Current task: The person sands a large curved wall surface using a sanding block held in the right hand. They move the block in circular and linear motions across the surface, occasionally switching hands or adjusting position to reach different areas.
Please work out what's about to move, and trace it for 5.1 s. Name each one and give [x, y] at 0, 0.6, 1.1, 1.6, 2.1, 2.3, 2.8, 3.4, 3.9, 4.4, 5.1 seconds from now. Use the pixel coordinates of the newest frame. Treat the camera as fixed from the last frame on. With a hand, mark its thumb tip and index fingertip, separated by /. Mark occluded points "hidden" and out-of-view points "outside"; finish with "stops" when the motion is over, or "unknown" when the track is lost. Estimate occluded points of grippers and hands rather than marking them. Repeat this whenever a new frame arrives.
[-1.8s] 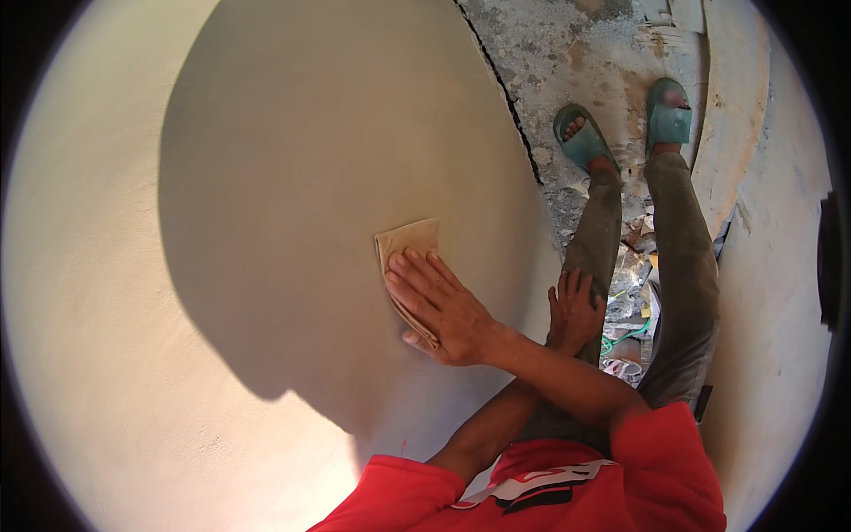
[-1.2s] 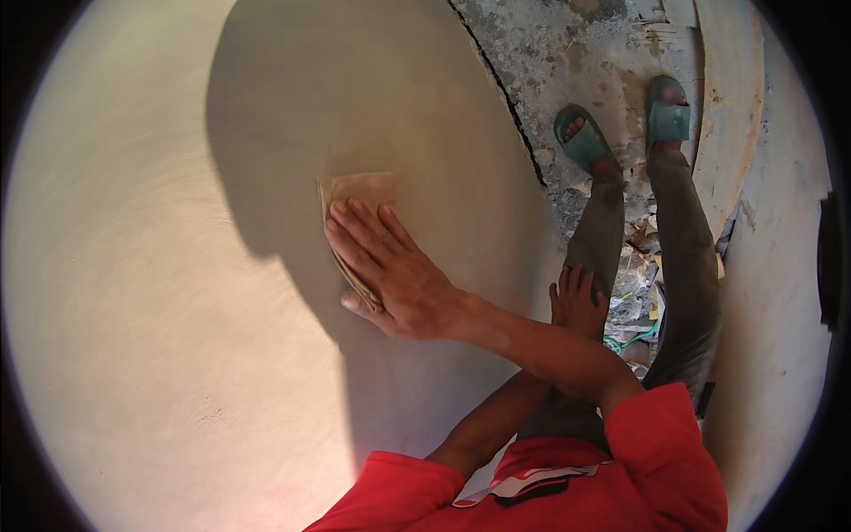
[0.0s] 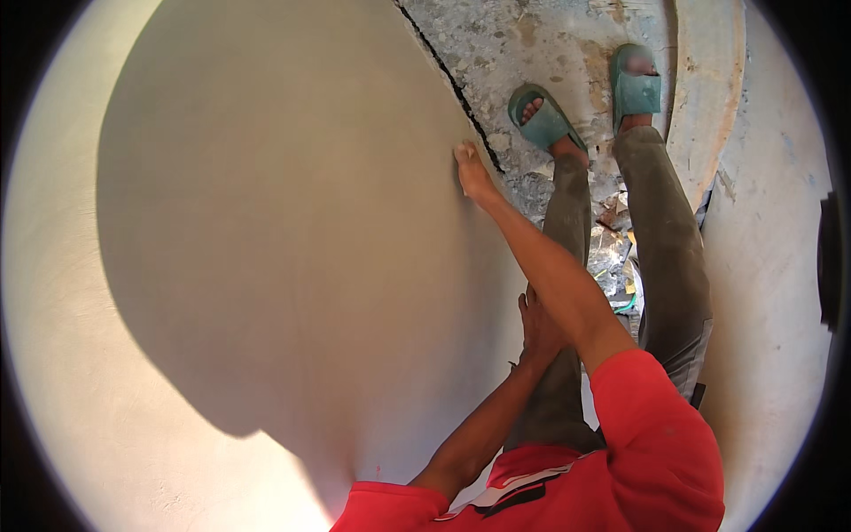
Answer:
folded brown sandpaper: [467, 150] [420, 146] [439, 143] [444, 113] [425, 86] [449, 138] [432, 103] [374, 46] [360, 100] [329, 99] [388, 83]
right hand: [456, 147]/[459, 145] [411, 152]/[419, 132] [424, 143]/[431, 129] [435, 109]/[441, 109] [421, 98]/[428, 93] [430, 138]/[437, 126] [417, 101]/[422, 95] [367, 61]/[373, 47] [350, 125]/[356, 96] [323, 123]/[327, 91] [373, 78]/[382, 69]

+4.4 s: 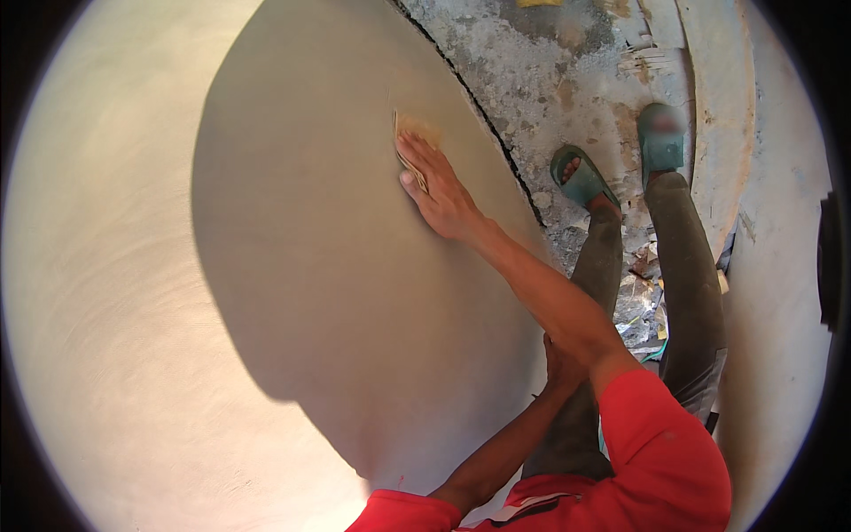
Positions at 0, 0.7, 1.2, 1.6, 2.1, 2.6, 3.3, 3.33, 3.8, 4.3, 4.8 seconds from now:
folded brown sandpaper: [415, 144] [463, 135] [475, 167] [343, 100] [355, 10] outside [315, 130] [333, 174] [294, 134] [247, 176] [420, 204]
left hand: [598, 349]/[582, 323] [593, 344]/[581, 315] [596, 346]/[583, 320] [595, 337]/[582, 316] [592, 335]/[581, 314] [590, 333]/[578, 312] [600, 336]/[587, 308] [601, 338]/[588, 309] [608, 338]/[588, 307] [597, 335]/[585, 312] [590, 335]/[584, 316]
right hand: [410, 166]/[412, 135] [453, 130]/[458, 120] [457, 173]/[464, 153] [350, 126]/[346, 87] [351, 32]/[360, 13] outside [328, 178]/[324, 123] [345, 234]/[334, 174] [300, 193]/[300, 132] [257, 237]/[251, 162] [411, 243]/[418, 195]

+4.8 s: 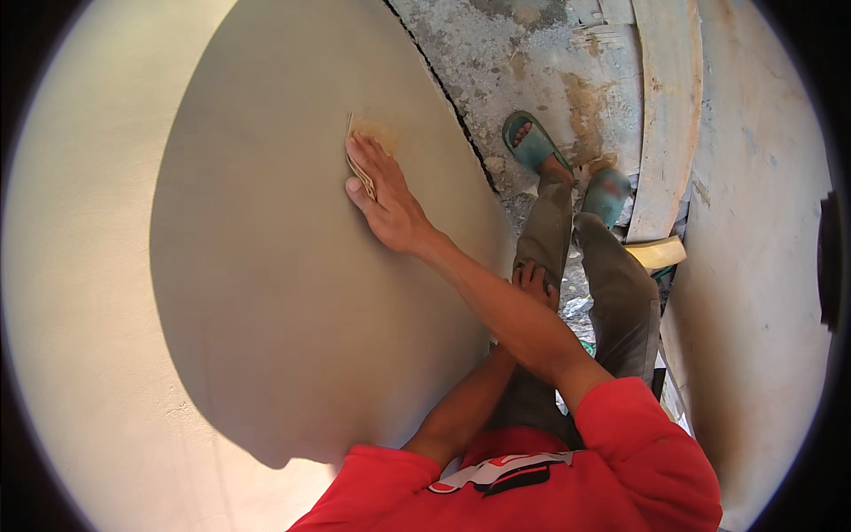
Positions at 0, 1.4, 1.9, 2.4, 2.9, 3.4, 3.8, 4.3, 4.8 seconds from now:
folded brown sandpaper: [370, 148] [441, 135] [443, 163] [459, 163] [472, 172] [458, 188] [466, 199] [472, 211] [475, 211]
left hand: [548, 287]/[539, 269] [573, 325]/[558, 302] [571, 318]/[551, 293] [570, 315]/[551, 290] [564, 300]/[550, 283] [574, 310]/[556, 286] [577, 350]/[556, 324] [559, 349]/[549, 331] [562, 353]/[551, 336]
right hand: [361, 180]/[368, 143] [437, 149]/[441, 134] [437, 169]/[439, 150] [450, 154]/[453, 146] [457, 169]/[460, 164] [450, 203]/[455, 187] [452, 209]/[459, 193] [463, 224]/[467, 204] [470, 232]/[469, 211]

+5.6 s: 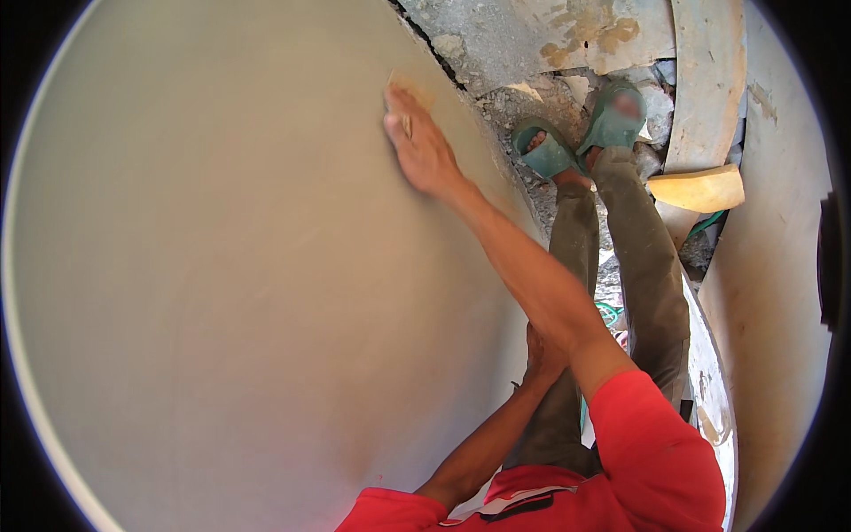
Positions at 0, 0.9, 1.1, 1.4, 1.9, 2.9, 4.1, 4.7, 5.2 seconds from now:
folded brown sandpaper: [407, 101] [378, 70] [446, 102] [421, 144] [449, 110] [375, 144] [413, 143] [334, 142] [292, 285]
left hand: [578, 335]/[564, 311] [584, 326]/[570, 301] [582, 324]/[568, 300] [583, 329]/[570, 305] [583, 330]/[568, 304] [576, 329]/[559, 303] [570, 325]/[555, 298] [574, 320]/[560, 297] [573, 311]/[558, 289]
right hand: [399, 120]/[404, 99] [372, 89]/[378, 72] [421, 110]/[426, 97] [404, 153]/[408, 128] [430, 119]/[432, 105] [366, 175]/[363, 138] [388, 169]/[388, 135] [315, 191]/[311, 139] [303, 357]/[273, 305]

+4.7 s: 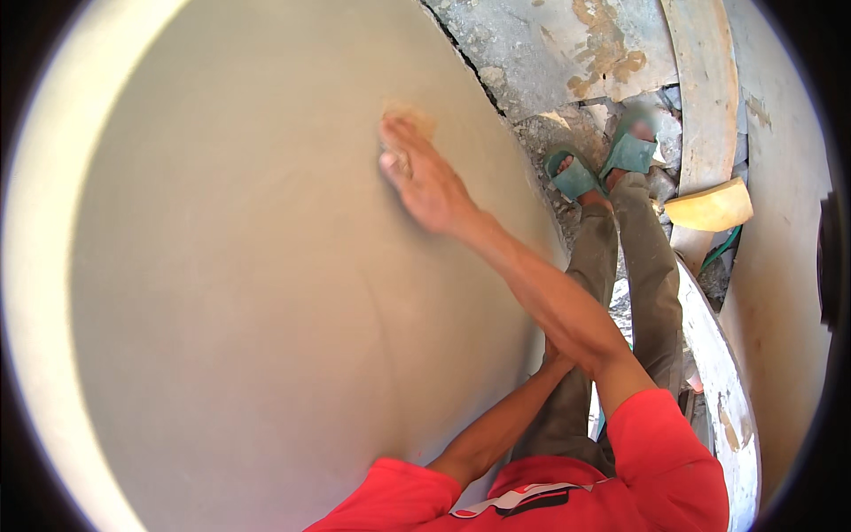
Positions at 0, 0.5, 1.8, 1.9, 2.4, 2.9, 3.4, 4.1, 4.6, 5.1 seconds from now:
folded brown sandpaper: [406, 129] [360, 227] [430, 229] [491, 208] [521, 180] [525, 164] [494, 165] [505, 187] [464, 207] [487, 193]
right hand: [388, 161]/[386, 127] [355, 294]/[339, 242] [420, 279]/[414, 237] [481, 222]/[482, 199] [512, 176]/[514, 169] [516, 158]/[518, 153] [487, 163]/[489, 154] [490, 196]/[491, 179] [456, 240]/[456, 213] [475, 206]/[474, 186]

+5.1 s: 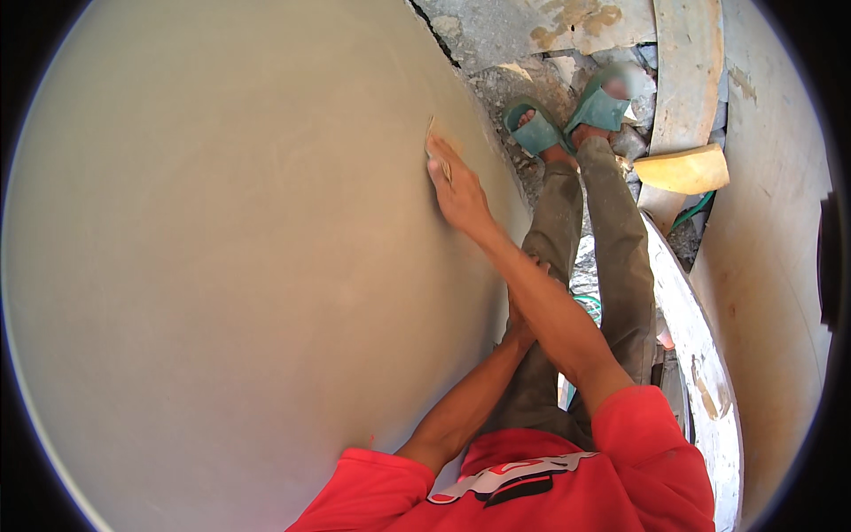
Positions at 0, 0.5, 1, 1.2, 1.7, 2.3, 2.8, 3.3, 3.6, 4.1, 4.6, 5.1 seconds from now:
folded brown sandpaper: [441, 148] [421, 168] [444, 183] [412, 200] [436, 194] [392, 265] [395, 198] [319, 296] [368, 177] [309, 354] [306, 391] [255, 253]
left hand: [556, 286]/[547, 268] [553, 282]/[543, 267] [553, 282]/[544, 265] [553, 281]/[543, 264] [556, 280]/[546, 263] [562, 283]/[550, 268] [562, 280]/[550, 264] [563, 279]/[548, 262] [548, 292]/[522, 268] [529, 345]/[509, 325] [525, 364]/[512, 341] [520, 360]/[509, 343]
right hand: [428, 162]/[427, 140] [414, 203]/[411, 175] [432, 194]/[431, 170] [405, 246]/[401, 210] [422, 218]/[420, 185] [390, 318]/[375, 285] [390, 252]/[376, 211] [338, 360]/[313, 325] [345, 233]/[343, 187] [326, 408]/[296, 374] [326, 425]/[297, 392] [254, 293]/[242, 235]

